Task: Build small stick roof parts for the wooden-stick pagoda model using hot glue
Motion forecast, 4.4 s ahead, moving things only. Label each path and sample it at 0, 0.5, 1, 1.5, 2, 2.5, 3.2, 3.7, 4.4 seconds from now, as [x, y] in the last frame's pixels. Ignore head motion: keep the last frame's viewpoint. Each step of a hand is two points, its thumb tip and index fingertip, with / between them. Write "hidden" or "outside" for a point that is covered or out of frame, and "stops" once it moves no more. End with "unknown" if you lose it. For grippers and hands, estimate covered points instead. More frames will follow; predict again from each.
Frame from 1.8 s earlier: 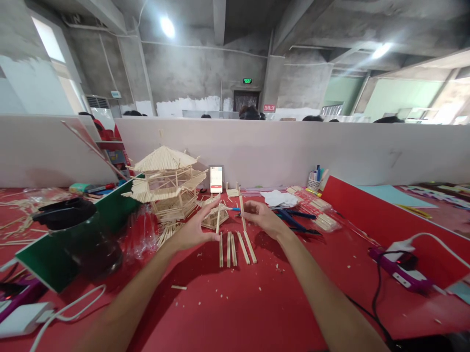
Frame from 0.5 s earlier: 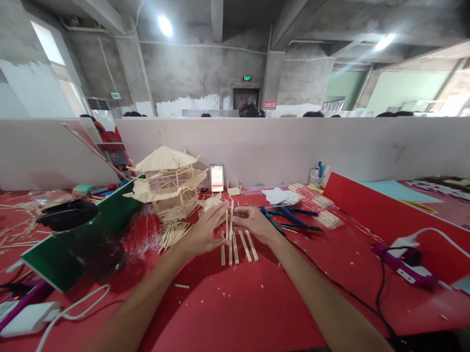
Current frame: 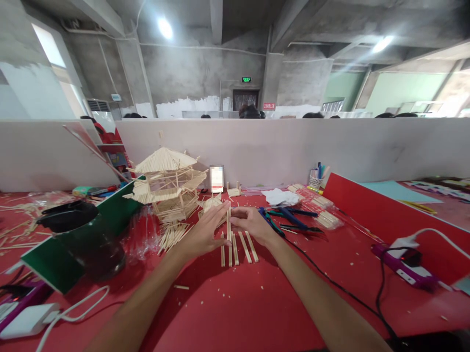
wooden stick bundle: [229, 221] [233, 218] [233, 210] [234, 211] [238, 209] [238, 211] [231, 210] [233, 209] [237, 213]
left hand: [233, 246]/[230, 204] [234, 244]/[232, 204] [224, 220]/[229, 214] [223, 221]/[228, 215] [220, 221]/[227, 214] [215, 220]/[224, 213] [219, 217]/[224, 211] [220, 219]/[222, 215] [222, 224]/[229, 223]
right hand: [227, 220]/[226, 215] [231, 218]/[230, 214] [236, 212]/[239, 207] [239, 212]/[241, 210] [243, 210]/[246, 206] [242, 213]/[245, 208] [239, 209]/[240, 205] [239, 207]/[240, 202] [243, 208]/[245, 204]

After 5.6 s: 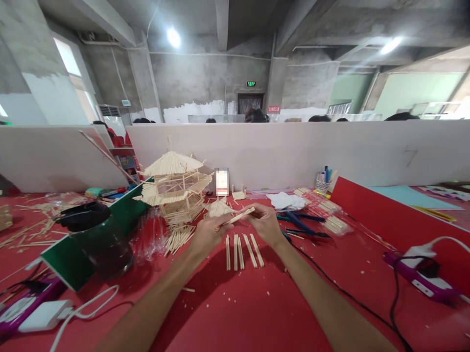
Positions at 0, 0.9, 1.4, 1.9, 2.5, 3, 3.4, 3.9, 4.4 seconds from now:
wooden stick bundle: [241, 215] [248, 213] [251, 222] [256, 218] [271, 203] [272, 206] [252, 216] [247, 215] [237, 220]
small pointed stick roof: [219, 207] [219, 207] [219, 207] [223, 206] [257, 184] [260, 190] [261, 195] stops
hexagonal stick panel: [223, 220] [223, 220] [223, 220] [223, 220] [223, 220] [223, 220] [225, 218] [223, 230] [223, 234]
left hand: [231, 224]/[236, 219] [207, 207]/[210, 207] [216, 210]/[210, 199] [223, 214]/[219, 200] [256, 191]/[251, 179] unknown
right hand: [240, 217]/[241, 214] [249, 205]/[251, 201] [242, 212]/[244, 217] [249, 205]/[250, 210] [272, 190]/[266, 192] [269, 189]/[268, 191] [247, 210]/[252, 203] [246, 211]/[248, 212] [234, 222]/[238, 226]

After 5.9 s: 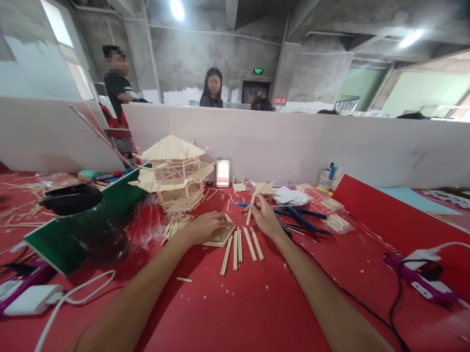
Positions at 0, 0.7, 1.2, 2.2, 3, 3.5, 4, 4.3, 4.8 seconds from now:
wooden stick bundle: [250, 209] [252, 208] [254, 206] [253, 208] [253, 207] [254, 207] [236, 213] stops
hexagonal stick panel: [220, 234] [221, 233] [222, 233] [223, 233] [223, 232] [211, 219] [214, 216] [212, 219] [214, 222]
right hand: [250, 204]/[249, 198] [251, 203]/[248, 195] [253, 202]/[251, 195] [252, 202]/[250, 194] [252, 202]/[249, 194] [251, 201]/[249, 198] [236, 218]/[236, 223] [236, 218]/[235, 223] [238, 221]/[235, 224]

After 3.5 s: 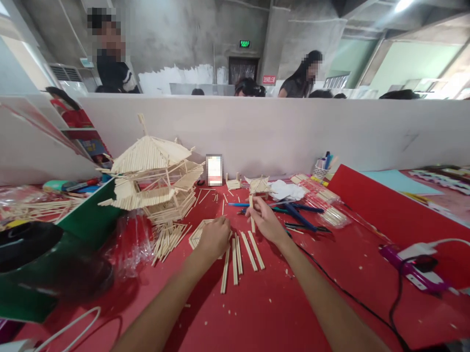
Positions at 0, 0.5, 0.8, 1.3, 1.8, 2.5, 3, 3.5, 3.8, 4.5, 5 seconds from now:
wooden stick bundle: [252, 214] [233, 218] [233, 220] [234, 221] [231, 221] [231, 220] [231, 219] [233, 218] [226, 218] [222, 213] [222, 213]
hexagonal stick panel: [206, 237] [209, 240] [208, 241] [210, 244] [210, 239] [208, 240] [206, 238] [211, 238] [209, 241] [216, 239] [217, 238]
left hand: [225, 234]/[228, 230] [225, 231]/[228, 236] [228, 237]/[228, 237] [227, 236]/[228, 234] [227, 232]/[226, 235] [224, 232]/[227, 236] [223, 237]/[227, 232] [220, 228]/[224, 233] [213, 226]/[218, 221] [204, 222]/[203, 224] [213, 217]/[211, 221]
right hand: [248, 208]/[246, 204] [233, 224]/[234, 229] [234, 224]/[233, 230] [235, 227]/[232, 231] [233, 228]/[231, 230] [234, 226]/[232, 231] [234, 229]/[232, 231] [232, 229]/[229, 231] [228, 228]/[224, 226] [220, 217]/[219, 219] [220, 217]/[218, 220]

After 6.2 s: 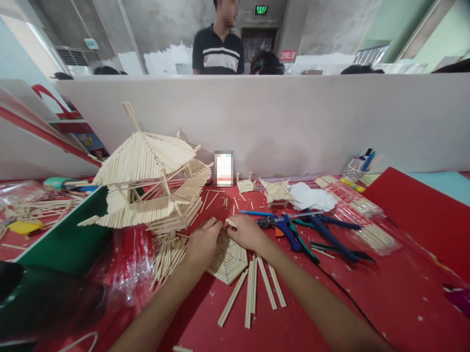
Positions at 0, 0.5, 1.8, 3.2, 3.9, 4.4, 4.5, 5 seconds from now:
left hand: [212, 234]/[221, 232] [215, 231]/[222, 234] [212, 233]/[220, 231] [212, 233]/[222, 229] [215, 233]/[222, 235] [214, 232]/[221, 233] [214, 233]/[221, 233] [205, 220]/[211, 220]

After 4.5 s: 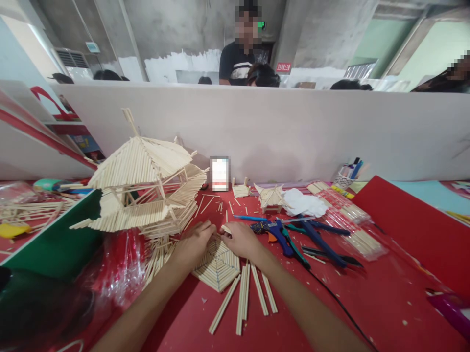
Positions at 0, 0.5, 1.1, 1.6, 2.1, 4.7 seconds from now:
left hand: [208, 237]/[216, 238] [200, 224]/[205, 225] [212, 234]/[211, 237] [213, 233]/[212, 236] unknown
right hand: [223, 236]/[223, 237] [221, 236]/[222, 239] [221, 237]/[223, 238] [221, 232]/[226, 235] [229, 209]/[226, 226] [225, 237]/[225, 236]

